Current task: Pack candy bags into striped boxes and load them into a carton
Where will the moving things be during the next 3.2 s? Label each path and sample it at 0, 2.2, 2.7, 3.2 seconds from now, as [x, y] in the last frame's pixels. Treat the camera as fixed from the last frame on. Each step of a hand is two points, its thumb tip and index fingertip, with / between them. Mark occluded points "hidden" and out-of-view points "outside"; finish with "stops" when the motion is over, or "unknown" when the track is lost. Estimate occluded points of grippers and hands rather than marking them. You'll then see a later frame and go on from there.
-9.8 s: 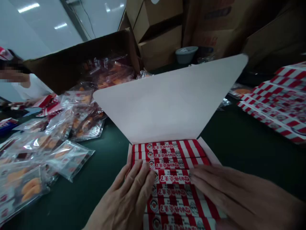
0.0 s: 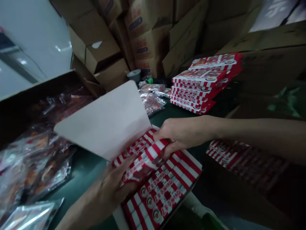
red and white striped candy box with window: [145, 161] [136, 183] [138, 185] [124, 192]
left hand: [129, 185]/[134, 158] [112, 201]/[114, 205] [114, 178]/[121, 175] [121, 175]/[123, 181]
right hand: [166, 153]/[164, 151] [155, 164]/[154, 172] [142, 195]/[135, 189] [106, 211]/[125, 199]

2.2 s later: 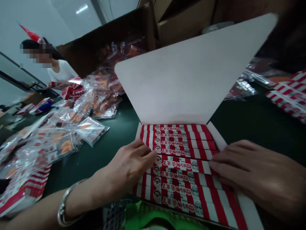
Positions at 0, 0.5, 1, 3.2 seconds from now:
red and white striped candy box with window: [181, 164] [181, 167] [164, 162] [178, 170]
left hand: [151, 161]/[151, 164] [160, 145]/[166, 147] [162, 145]/[162, 151] [154, 142]/[162, 140]
right hand: [219, 166]/[206, 169] [177, 175]/[173, 166] [149, 167]/[163, 168] [174, 168]/[180, 170]

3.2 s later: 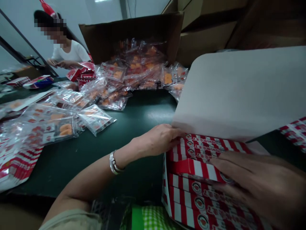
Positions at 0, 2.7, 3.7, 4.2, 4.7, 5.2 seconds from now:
red and white striped candy box with window: [210, 172] [200, 141] [226, 106] [236, 111] [242, 109] [267, 91]
left hand: [179, 140]/[187, 140] [176, 137]/[172, 140] [179, 123]/[183, 102] [193, 121]/[193, 86] [187, 93]/[194, 73] [187, 162]/[185, 167]
right hand: [212, 170]/[209, 173] [225, 138]/[213, 137] [243, 89]/[222, 88] [240, 104]/[226, 102] unknown

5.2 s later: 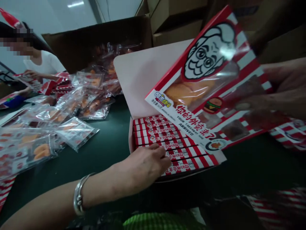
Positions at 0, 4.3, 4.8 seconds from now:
red and white striped candy box with window: [215, 89] [194, 159] [195, 155]
striped display carton with white lid: [167, 131] [164, 138] [157, 142]
left hand: [163, 167]/[162, 172] [182, 162]/[184, 145] [182, 158]/[191, 136]
right hand: [232, 103]/[224, 94] [203, 183]/[201, 138] [202, 189]/[199, 150]

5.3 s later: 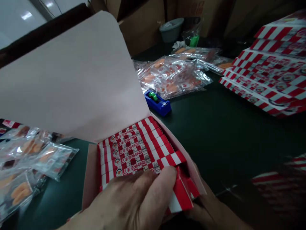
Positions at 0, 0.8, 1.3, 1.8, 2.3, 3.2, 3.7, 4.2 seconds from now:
red and white striped candy box with window: [160, 182] [133, 203] [136, 187] [128, 206] [119, 207] [121, 199] [128, 188] [123, 192]
striped display carton with white lid: [134, 153] [125, 150] [125, 153] [121, 171] [121, 171] [123, 161] [131, 153] [133, 153]
left hand: [153, 198]/[180, 163] [127, 214]/[159, 170] [153, 188]/[162, 156] [93, 209]/[98, 207] [77, 201]/[87, 195] outside/[84, 190] [126, 226]/[98, 176] [128, 226]/[105, 171]
right hand: [183, 211]/[179, 148] [172, 195]/[173, 158] [175, 200]/[176, 165] [171, 187]/[158, 184] [110, 217]/[108, 200] [109, 208]/[111, 206] [113, 197]/[112, 196] [112, 199]/[110, 195]

